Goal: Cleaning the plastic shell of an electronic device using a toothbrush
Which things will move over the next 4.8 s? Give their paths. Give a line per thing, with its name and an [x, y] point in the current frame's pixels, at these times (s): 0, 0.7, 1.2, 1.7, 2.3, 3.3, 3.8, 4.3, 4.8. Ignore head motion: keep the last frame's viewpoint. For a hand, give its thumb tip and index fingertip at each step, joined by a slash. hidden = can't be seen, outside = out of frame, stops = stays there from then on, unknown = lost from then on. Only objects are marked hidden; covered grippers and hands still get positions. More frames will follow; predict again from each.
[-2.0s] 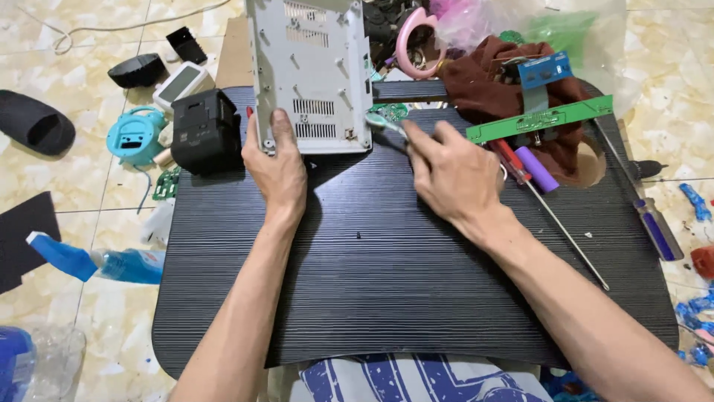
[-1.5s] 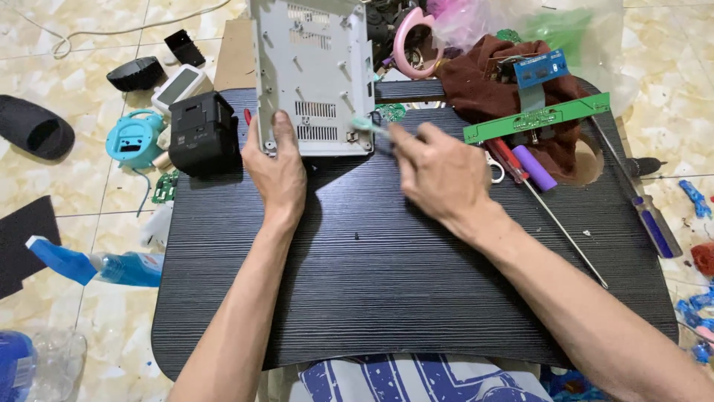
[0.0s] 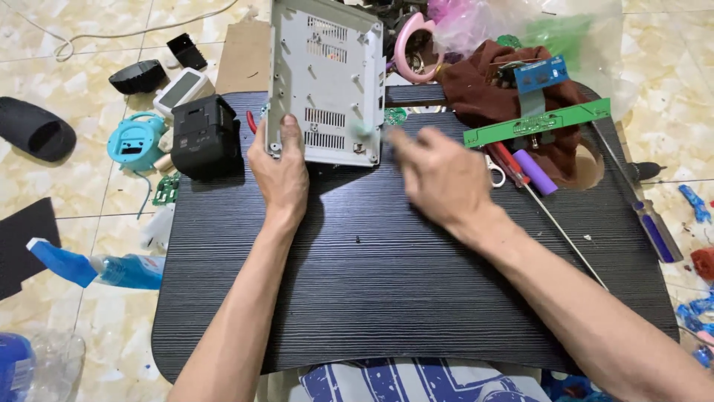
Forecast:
green and white toothbrush: [375, 132] [388, 141] [386, 153] [383, 152] [396, 139] [391, 160] [387, 162] [381, 164] [398, 154]
left hand: [292, 114]/[292, 112] [299, 115]/[300, 113] [293, 116]/[296, 117] [290, 115]/[290, 111] [289, 113]/[291, 111] [295, 113]/[277, 111] [295, 120]/[276, 121] [294, 111]/[273, 109] [292, 112]/[267, 106]
right hand: [402, 156]/[387, 140] [412, 161]/[403, 149] [412, 172]/[402, 158] [408, 172]/[399, 158] [423, 159]/[413, 146] [418, 180]/[407, 166] [415, 178]/[404, 165] [409, 178]/[401, 170] [424, 166]/[417, 162]

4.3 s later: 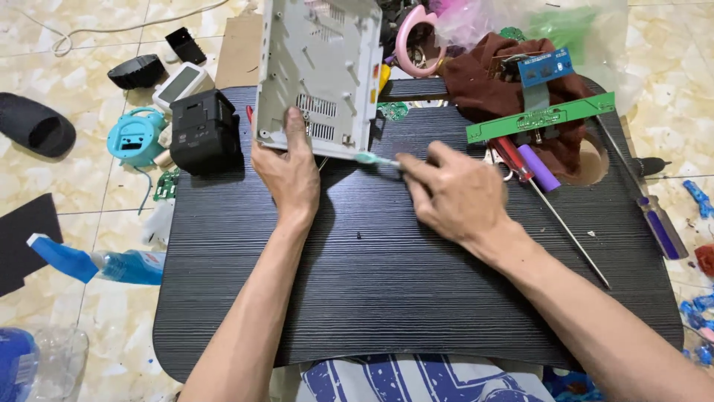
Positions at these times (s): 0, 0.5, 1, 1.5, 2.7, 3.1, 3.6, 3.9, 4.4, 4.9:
gray plastic device shell: [319, 74] [315, 71] [312, 68] [317, 69] [332, 76] [356, 88] [356, 87] [346, 81] stops
green and white toothbrush: [382, 161] [398, 151] [379, 156] [383, 152] [369, 134] [356, 141] [360, 140] [370, 154] [363, 158] [375, 155]
left hand: [293, 108]/[272, 105] [290, 108]/[266, 103] [288, 102]/[256, 104] [293, 106]/[265, 108] [310, 112]/[288, 100] [343, 118]/[325, 113] [351, 121]/[330, 116] [337, 111]/[324, 115] [341, 109]/[327, 127] [337, 114]/[315, 120]
right hand: [410, 175]/[402, 167] [425, 163]/[418, 159] [407, 166]/[399, 164] [412, 162]/[406, 161] [404, 167]/[374, 128] [382, 154]/[362, 140] [387, 151]/[365, 142] [383, 160]/[374, 159] [377, 164]/[371, 165] [388, 163]/[384, 164]

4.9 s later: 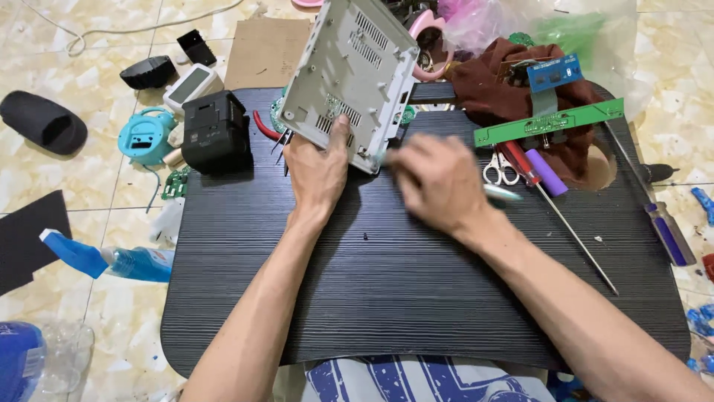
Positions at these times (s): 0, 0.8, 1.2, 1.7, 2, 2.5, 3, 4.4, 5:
green and white toothbrush: [382, 157] [366, 165] [367, 148] [368, 152] [386, 133] [392, 129] [366, 153] [366, 163] [353, 157]
left hand: [344, 117]/[323, 122] [346, 120]/[326, 125] [348, 120]/[326, 124] [344, 118]/[330, 123] [346, 119]/[330, 122] [345, 121]/[335, 121] [349, 120]/[331, 130] [314, 106]/[332, 144] [319, 108]/[335, 146]
right hand: [394, 166]/[390, 166] [378, 170]/[375, 168] [380, 157]/[374, 153] [383, 159]/[378, 160] [396, 141]/[394, 139] [403, 140]/[398, 137] [377, 160]/[371, 161] [379, 169]/[381, 171] [362, 161]/[359, 163]

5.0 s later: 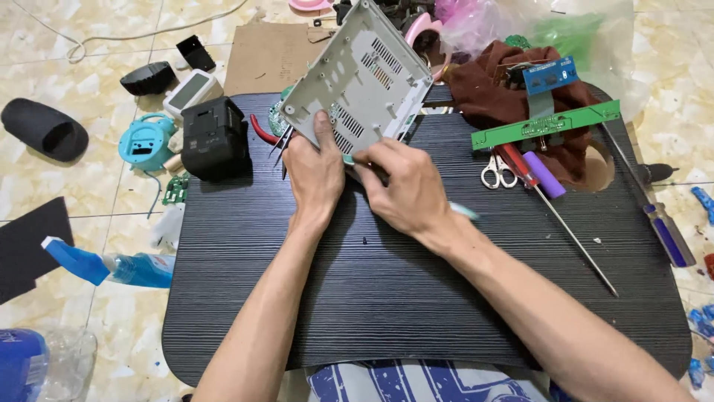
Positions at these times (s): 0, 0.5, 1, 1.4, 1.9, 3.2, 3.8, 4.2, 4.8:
gray plastic device shell: [357, 89] [354, 91] [358, 91] [356, 91] [354, 91] [350, 93] [371, 98] [363, 102] [337, 75]
green and white toothbrush: [349, 160] [363, 176] [372, 157] [374, 165] [367, 179] [384, 152] [407, 146] [408, 137] [397, 125]
left hand: [315, 111]/[332, 149] [320, 111]/[331, 151] [316, 113]/[332, 150] [314, 113]/[329, 150] [314, 112]/[326, 145] [321, 116]/[328, 147] [318, 113]/[318, 113] [344, 132]/[347, 148] [332, 128]/[329, 125]
right hand: [358, 163]/[356, 166] [375, 181]/[376, 185] [381, 161]/[380, 163] [386, 174]/[385, 178] [380, 186]/[379, 189] [392, 158]/[394, 159] [413, 150]/[415, 152] [419, 144]/[414, 142] [417, 134]/[405, 128]

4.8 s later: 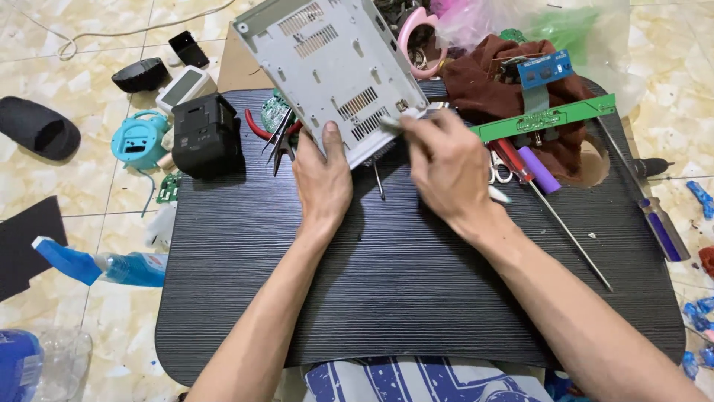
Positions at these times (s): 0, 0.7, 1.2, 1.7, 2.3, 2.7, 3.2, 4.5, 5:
gray plastic device shell: [330, 73] [319, 73] [344, 91] [353, 100] [347, 104] [343, 96] [337, 90] [324, 83] [313, 82]
green and white toothbrush: [392, 123] [370, 118] [401, 116] [342, 155] [347, 131] [339, 158] [349, 149] [375, 147] [363, 147]
left hand: [326, 126]/[324, 123] [329, 115]/[297, 122] [297, 115]/[307, 134] [289, 110]/[313, 132] [293, 117]/[313, 134] [282, 118]/[304, 139] [278, 114]/[301, 131] [272, 132]/[287, 144] [272, 127]/[289, 139]
right hand: [412, 131]/[400, 125] [382, 126]/[370, 117] [417, 125]/[410, 116] [359, 157]/[348, 152] [368, 135]/[356, 134] [359, 164]/[350, 160] [368, 155]/[357, 151] [402, 150]/[384, 147] [384, 156]/[369, 156]

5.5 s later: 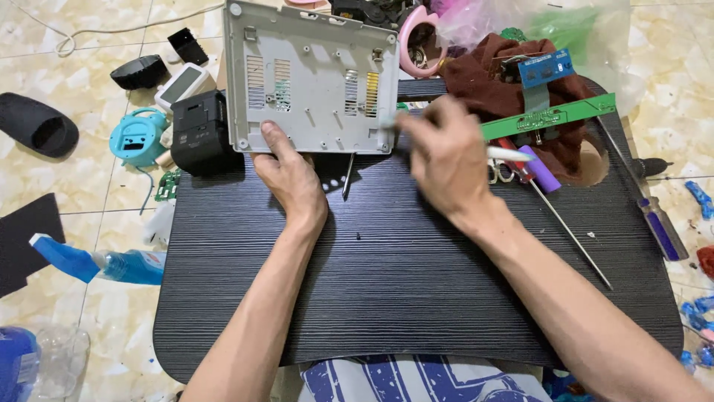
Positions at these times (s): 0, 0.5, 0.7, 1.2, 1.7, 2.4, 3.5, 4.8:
gray plastic device shell: [312, 78] [326, 82] [324, 83] [329, 80] [337, 81] [336, 92] stops
green and white toothbrush: [390, 121] [334, 143] [349, 128] [314, 141] [320, 114] [320, 129] [362, 135] [338, 137]
left hand: [267, 127]/[279, 134] [278, 122]/[285, 124] [277, 128]/[282, 128] [282, 113]/[285, 117] [290, 113]/[305, 123] [305, 110]/[291, 111] [290, 113]/[290, 119] [293, 96]/[288, 97]
right hand: [415, 129]/[401, 126] [361, 146]/[343, 148] [374, 128]/[358, 130] [340, 140]/[324, 142] [344, 116]/[329, 114] [350, 134]/[332, 130] [402, 169]/[383, 149] [375, 157]/[355, 141]

